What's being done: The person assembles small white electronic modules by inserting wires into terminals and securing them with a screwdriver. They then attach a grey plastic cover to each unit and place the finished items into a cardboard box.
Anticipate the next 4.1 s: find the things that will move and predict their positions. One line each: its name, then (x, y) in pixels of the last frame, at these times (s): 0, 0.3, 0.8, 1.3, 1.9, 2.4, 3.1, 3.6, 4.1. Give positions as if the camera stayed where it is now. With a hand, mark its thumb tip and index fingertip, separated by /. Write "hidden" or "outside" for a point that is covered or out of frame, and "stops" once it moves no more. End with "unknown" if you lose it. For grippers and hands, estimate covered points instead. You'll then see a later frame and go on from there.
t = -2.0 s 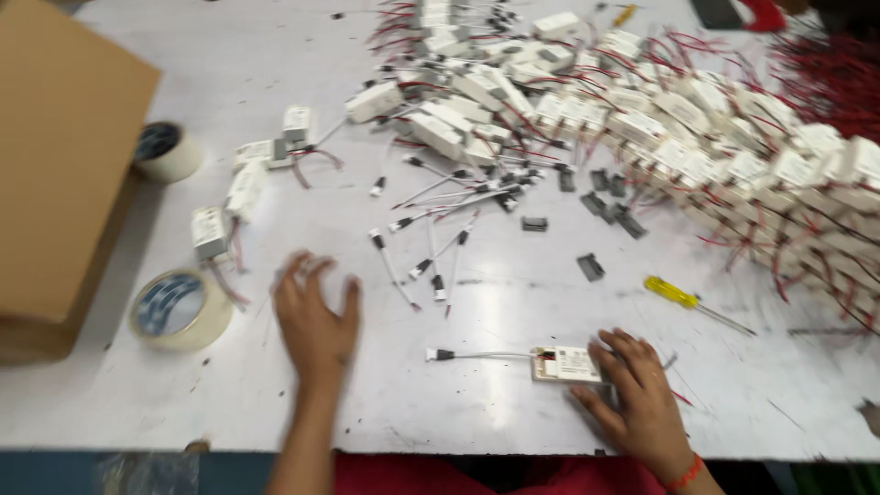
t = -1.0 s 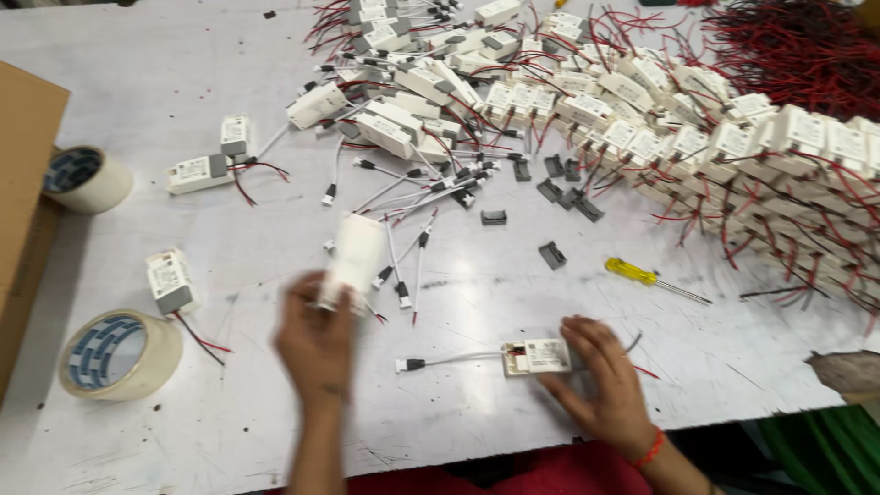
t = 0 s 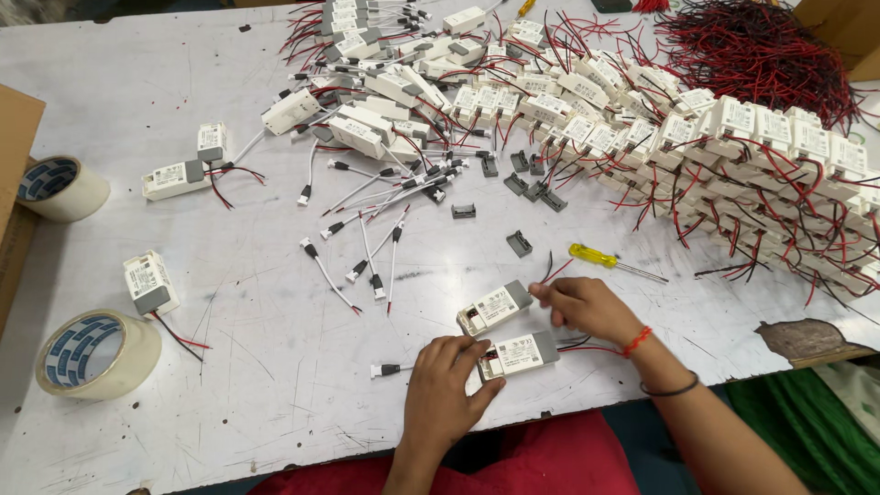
white cable with connector: (370, 257) (370, 257) (370, 257) (370, 257) (370, 257) (365, 259) (479, 364) (499, 367) (483, 364)
left hand: (501, 382)/(482, 345) (477, 344)/(459, 315) (475, 352)/(465, 317) (477, 352)/(466, 317) (362, 279)/(366, 271) (366, 234)/(355, 237) (484, 368)/(482, 362) (491, 370)/(494, 358) (483, 371)/(484, 358)
right hand: (535, 292)/(548, 313) (537, 314)/(534, 282) (547, 306)/(539, 281) (518, 256)/(478, 235) (612, 262)/(611, 245) (607, 273)/(608, 257) (502, 356)/(496, 350) (539, 336)/(529, 354) (516, 363)/(505, 356)

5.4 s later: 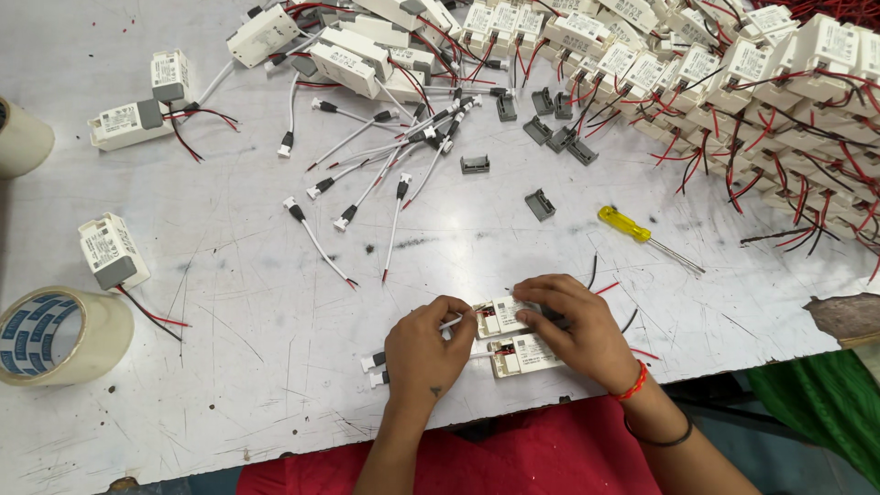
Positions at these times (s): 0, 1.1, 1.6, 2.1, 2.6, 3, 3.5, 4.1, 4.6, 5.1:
white electronic module: (513, 315) (522, 322) (515, 319) (514, 320) (514, 321) (512, 324) (512, 329) (522, 331) stops
white cable with connector: (429, 334) (434, 346) (428, 346) (423, 346) (424, 343) (424, 345) (425, 348) stops
yellow-handled screwdriver: (646, 238) (646, 238) (646, 238) (646, 238) (646, 238) (646, 238) (646, 238) (646, 231) (547, 307) (527, 315)
left hand: (471, 315)/(465, 315) (480, 331)/(478, 325) (474, 329)/(469, 330) (472, 332)/(464, 335) (474, 331)/(466, 332) (473, 333)/(463, 337) (479, 342)/(468, 343) stops
right hand: (523, 317)/(518, 294) (513, 349)/(509, 304) (529, 316)/(521, 286) (527, 323)/(519, 294) (524, 327)/(517, 300) (523, 331)/(516, 304) (520, 336)/(511, 309) (619, 230)/(621, 206) (563, 311)/(585, 258) (538, 323)/(547, 280)

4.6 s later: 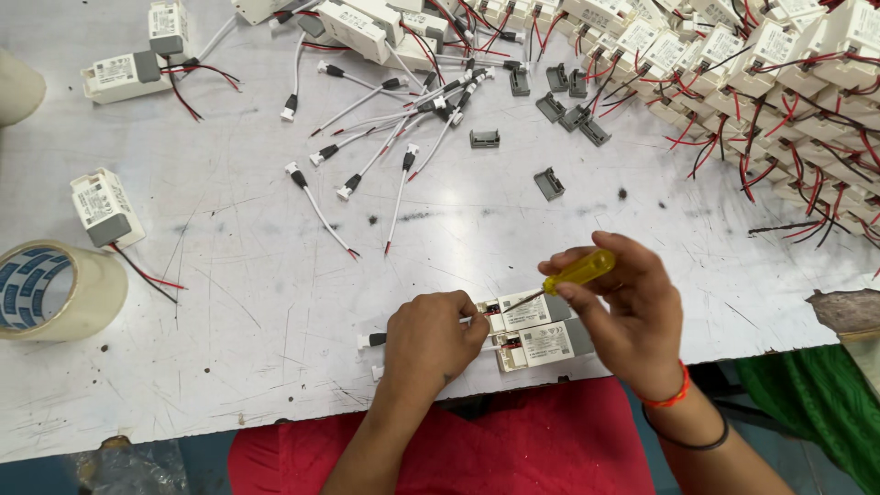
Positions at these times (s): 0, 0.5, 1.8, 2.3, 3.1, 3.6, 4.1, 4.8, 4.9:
white electronic module: (523, 311) (523, 311) (523, 311) (523, 311) (523, 311) (523, 311) (523, 311) (524, 289) (525, 290)
white cable with connector: (425, 329) (426, 327) (429, 317) (434, 325) (433, 330) (435, 328) (431, 326) (432, 308) (432, 309)
yellow-handled screwdriver: (553, 285) (530, 292) (527, 296) (526, 293) (548, 285) (532, 290) (614, 283) (563, 261) (564, 264)
left hand: (481, 321)/(469, 322) (482, 320)/(472, 323) (486, 313)/(475, 314) (490, 318)/(479, 319) (494, 320)/(482, 321) (494, 319)/(483, 322) (488, 316)/(480, 314) (475, 288)/(468, 293) (473, 290)/(466, 296)
right hand: (568, 290)/(594, 236) (541, 301)/(555, 256) (535, 302)/(548, 259) (531, 303)/(544, 267) (559, 304)/(579, 255) (536, 310)/(549, 271) (595, 290)/(598, 269) (509, 318)/(504, 273) (510, 319)/(505, 275)

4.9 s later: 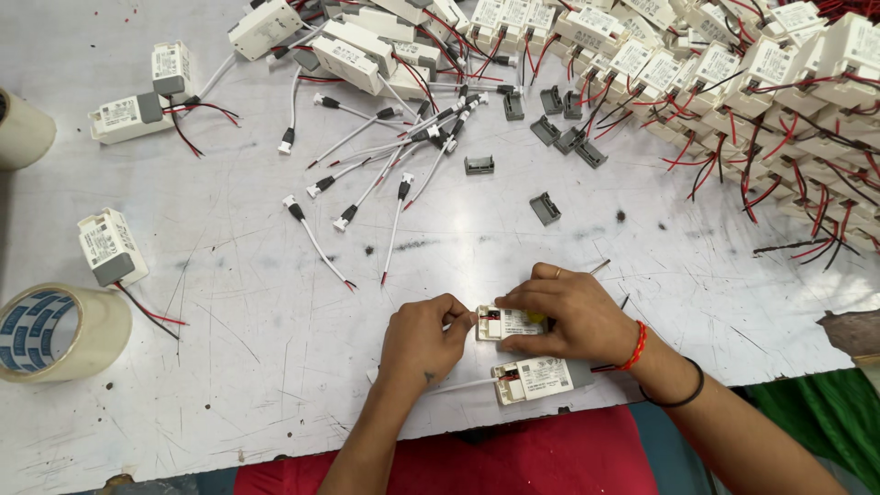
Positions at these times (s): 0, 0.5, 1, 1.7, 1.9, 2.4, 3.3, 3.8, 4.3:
white cable with connector: (429, 340) (423, 341) (415, 333) (415, 333) (415, 333) (417, 333) (412, 330) (418, 333) (427, 326)
yellow-handled screwdriver: (553, 305) (707, 225) stops
grey plastic cover: (545, 209) (545, 209) (542, 258) (507, 377) (509, 370) (495, 312) (494, 313) (500, 308) (492, 306)
left hand: (470, 319)/(464, 325) (459, 332)/(461, 318) (495, 343)/(487, 305) (514, 367)/(504, 315) (514, 376)/(493, 302) (494, 332)/(485, 287) (481, 309)/(485, 285) (498, 336)/(484, 286) (501, 330)/(482, 285)
right hand: (507, 350)/(501, 304) (588, 239)/(585, 219) (560, 274)/(554, 273) (525, 401)/(533, 375) (517, 398)/(527, 380) (500, 335)/(510, 311) (508, 334)/(495, 309) (511, 319)/(495, 292) (514, 327)/(496, 295)

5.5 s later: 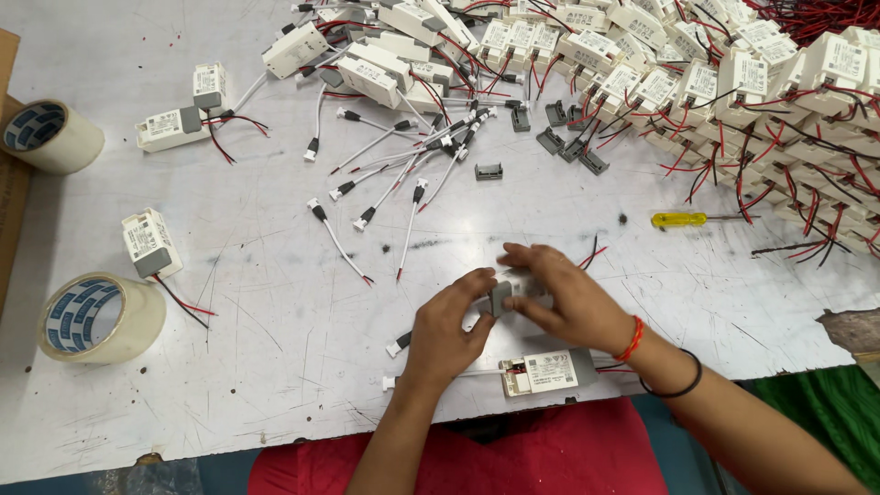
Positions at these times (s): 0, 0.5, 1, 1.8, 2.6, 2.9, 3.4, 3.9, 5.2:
white electronic module: (547, 371) (547, 371) (547, 371) (539, 346) (548, 346) (548, 346) (536, 350) (536, 345) (536, 361)
white electronic module: (525, 290) (519, 296) (516, 294) (506, 282) stops
grey plastic cover: (499, 298) (495, 309) (493, 307) (476, 290) stops
grey plastic cover: (488, 172) (488, 172) (488, 172) (488, 172) (535, 347) (516, 343) (509, 349) (509, 344) (515, 377)
left hand: (497, 314)/(492, 276) (498, 318)/(487, 290) (496, 314)/(484, 292) (446, 197)/(445, 183) (531, 357)/(534, 364) (510, 337)/(518, 360) (491, 350)/(492, 344) (495, 360)/(493, 340) (521, 388)/(505, 349)
right hand: (509, 314)/(501, 267) (507, 320)/(497, 282) (504, 315)/(493, 279) (543, 370)/(541, 322) (536, 370)/(538, 330) (528, 371)/(521, 333) (523, 372)/(508, 342) (529, 373)/(508, 351) (531, 388)/(513, 343)

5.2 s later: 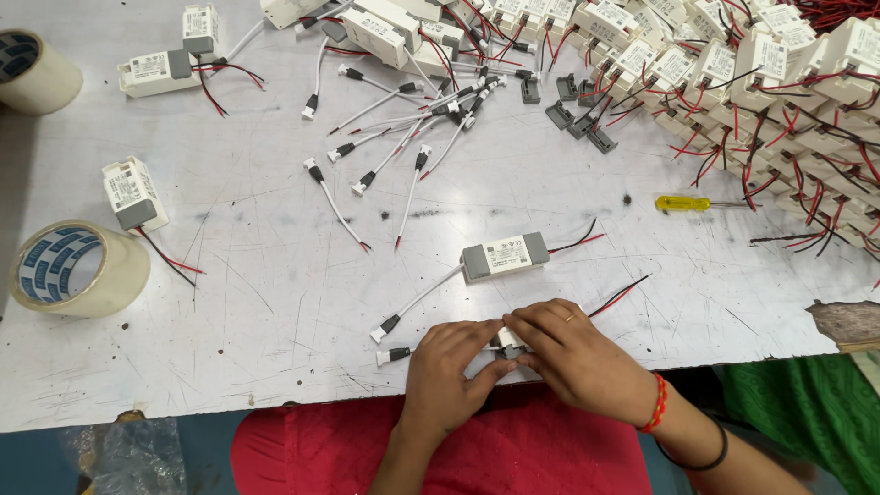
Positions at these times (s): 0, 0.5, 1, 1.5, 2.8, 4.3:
white electronic module: (529, 337) (529, 333) (525, 328) (518, 335) (491, 224) hidden
white electronic module: (505, 256) (505, 256) (505, 256) (505, 256) (495, 190) hidden
white cable with connector: (415, 301) (415, 301) (415, 301) (415, 301) (413, 202) hidden
grey plastic cover: (474, 263) (474, 263) (474, 263) (474, 263) (469, 183) hidden
grey plastic cover: (509, 351) (501, 343) (497, 320) (483, 334) (464, 220) hidden
left hand: (514, 362)/(499, 323) (513, 358)/(497, 324) (512, 339)/(483, 307) (501, 347)/(485, 320) (323, 175)/(316, 172) (225, 153)/(184, 134)
right hand: (523, 362)/(508, 318) (521, 351)/(508, 319) (514, 356)/(501, 305) (497, 352)/(497, 315) (492, 244)/(487, 163) (452, 274)/(449, 265)

